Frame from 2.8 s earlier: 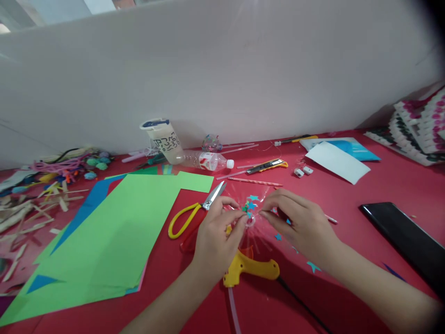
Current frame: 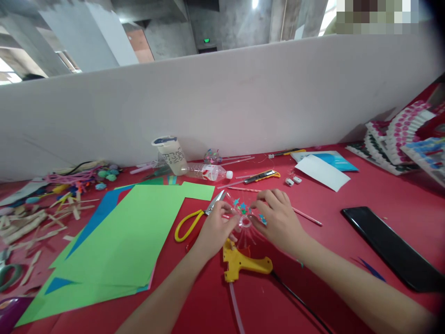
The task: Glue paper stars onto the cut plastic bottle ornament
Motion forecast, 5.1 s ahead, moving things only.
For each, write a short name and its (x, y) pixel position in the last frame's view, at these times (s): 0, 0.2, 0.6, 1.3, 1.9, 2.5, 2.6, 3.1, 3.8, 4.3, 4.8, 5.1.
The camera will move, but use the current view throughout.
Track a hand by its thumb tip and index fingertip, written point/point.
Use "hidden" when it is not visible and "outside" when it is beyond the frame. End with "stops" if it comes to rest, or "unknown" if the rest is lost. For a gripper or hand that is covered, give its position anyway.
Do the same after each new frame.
left hand: (240, 214)/(232, 211) (241, 215)/(232, 212) (240, 216)/(233, 212) (242, 217)/(233, 213) (241, 217)/(233, 213) (242, 218)/(233, 213) (242, 218)/(233, 213) (241, 217)/(233, 213) (239, 215)/(232, 212) (240, 214)/(234, 207) (234, 211)/(231, 202) (238, 213)/(234, 204)
right hand: (253, 214)/(252, 210) (253, 213)/(252, 213) (258, 215)/(251, 211) (256, 218)/(249, 214) (258, 216)/(254, 216) (259, 218)/(258, 223) (258, 218)/(258, 225) (259, 219)/(255, 217) (266, 215)/(262, 212) (267, 207)/(261, 204) (260, 213)/(254, 204) (256, 211)/(248, 203)

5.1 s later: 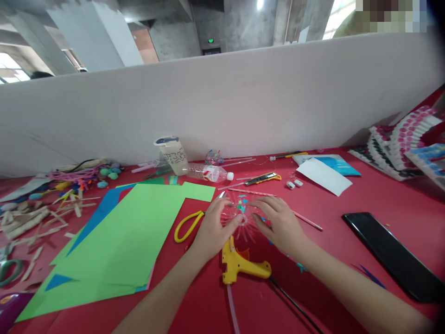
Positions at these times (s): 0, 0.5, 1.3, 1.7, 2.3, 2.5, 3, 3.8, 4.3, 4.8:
clear cut plastic bottle ornament: (243, 219) (243, 220) (246, 218) (250, 218) (250, 217) (250, 217) (251, 217) (251, 213) stops
left hand: (238, 215)/(235, 206) (235, 214)/(235, 208) (236, 214)/(237, 209) (243, 221)/(239, 208) (235, 221)/(238, 213) (228, 214)/(233, 211) (233, 214)/(235, 197) (244, 217)/(236, 227) (243, 204)/(241, 200) (239, 240)/(241, 235)
right hand: (256, 214)/(249, 206) (251, 215)/(249, 216) (250, 214)/(248, 212) (260, 212)/(256, 210) (264, 203)/(257, 205) (262, 206)/(257, 208) (271, 198)/(266, 200) (282, 226)/(277, 227) (284, 229)/(281, 230) (275, 243)/(276, 246)

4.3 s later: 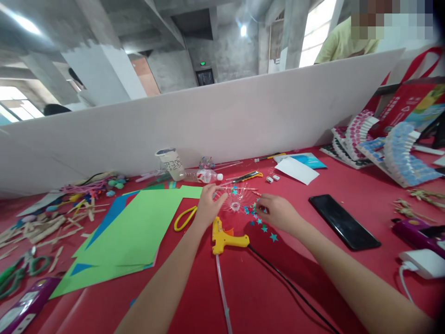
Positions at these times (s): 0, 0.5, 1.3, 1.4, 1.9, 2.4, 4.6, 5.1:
yellow hot glue gun: (227, 239) (227, 239) (227, 239) (227, 239) (227, 239) (227, 239) (251, 220) (248, 225)
left hand: (226, 194)/(225, 192) (221, 216)/(223, 213) (224, 225)/(222, 233) (218, 219)/(216, 230) (222, 220)/(220, 233) (236, 229)/(241, 236) (234, 231)/(235, 235) (236, 234)/(238, 235)
right hand: (258, 211)/(257, 212) (255, 224)/(257, 227) (258, 226)/(259, 228) (257, 225)/(258, 229) (256, 222)/(259, 227) (243, 229)/(238, 231) (242, 227)/(246, 228) (239, 233)/(242, 233)

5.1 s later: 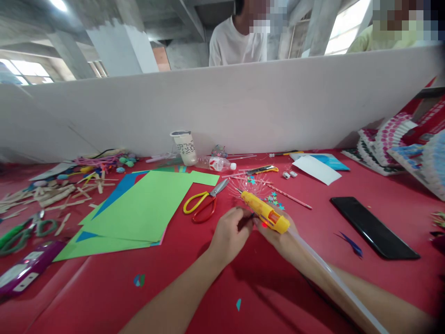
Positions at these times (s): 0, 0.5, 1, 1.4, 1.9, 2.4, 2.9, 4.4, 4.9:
yellow hot glue gun: (267, 213) (271, 206) (267, 211) (265, 216) (264, 216) (264, 216) (264, 216) (264, 215) (240, 225)
small blue paper star: (255, 217) (255, 218) (233, 200) (233, 200) (233, 200) (233, 199) (233, 200) (234, 200) (230, 198)
left hand: (252, 221)/(254, 223) (255, 221)/(252, 223) (237, 203)/(234, 206) (233, 202)/(235, 206) (233, 202)/(235, 207) (232, 202)/(235, 208) (232, 203)/(234, 207) (231, 204)/(236, 205) (230, 199)/(229, 205)

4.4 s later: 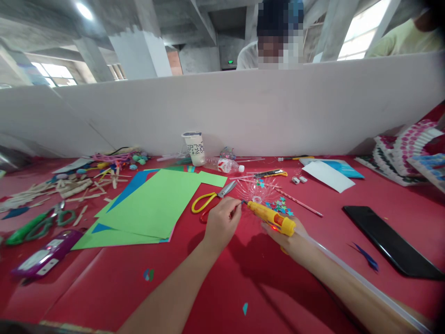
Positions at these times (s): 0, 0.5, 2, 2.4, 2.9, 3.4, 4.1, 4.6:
clear cut plastic bottle ornament: (257, 195) (257, 195) (260, 188) (259, 191) (261, 189) stops
yellow hot glue gun: (273, 219) (248, 226) (264, 208) stops
small blue paper star: (243, 202) (239, 199) (277, 178) (272, 193) (273, 195) (275, 179) (273, 183) (274, 186)
left hand: (240, 206)/(244, 207) (239, 201)/(238, 207) (264, 195)/(257, 172) (246, 185)/(247, 172) (259, 187)/(257, 178) (264, 187)/(261, 185) (262, 187)/(263, 185) (266, 190)/(265, 188)
right hand: (263, 224)/(269, 230) (262, 242)/(252, 232) (279, 178)/(279, 180) (282, 191)/(280, 192) (282, 195)/(278, 196) (278, 179)/(279, 181) (275, 183)/(276, 183) (276, 185)/(277, 185)

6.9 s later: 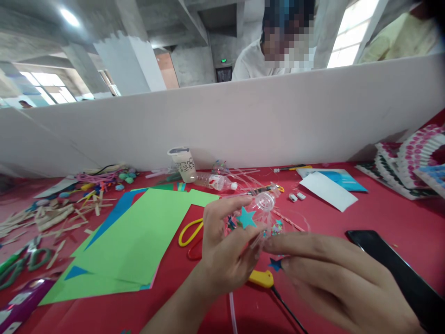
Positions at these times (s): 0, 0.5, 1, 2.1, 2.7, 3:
clear cut plastic bottle ornament: (261, 204) (265, 210) (255, 216) (254, 214) (251, 208) (246, 218)
small blue paper star: (276, 265) (282, 251) (271, 227) (264, 220) (249, 209) (244, 206)
left hand: (258, 237)/(264, 228) (260, 251)/(273, 228) (266, 233)/(267, 231) (261, 223)/(262, 226) (250, 207)/(251, 214) (247, 211)/(248, 215)
right hand: (293, 265)/(280, 281) (295, 257)/(288, 265) (280, 228)/(277, 233) (273, 224)/(268, 228) (278, 209)/(271, 210) (264, 215)/(258, 207)

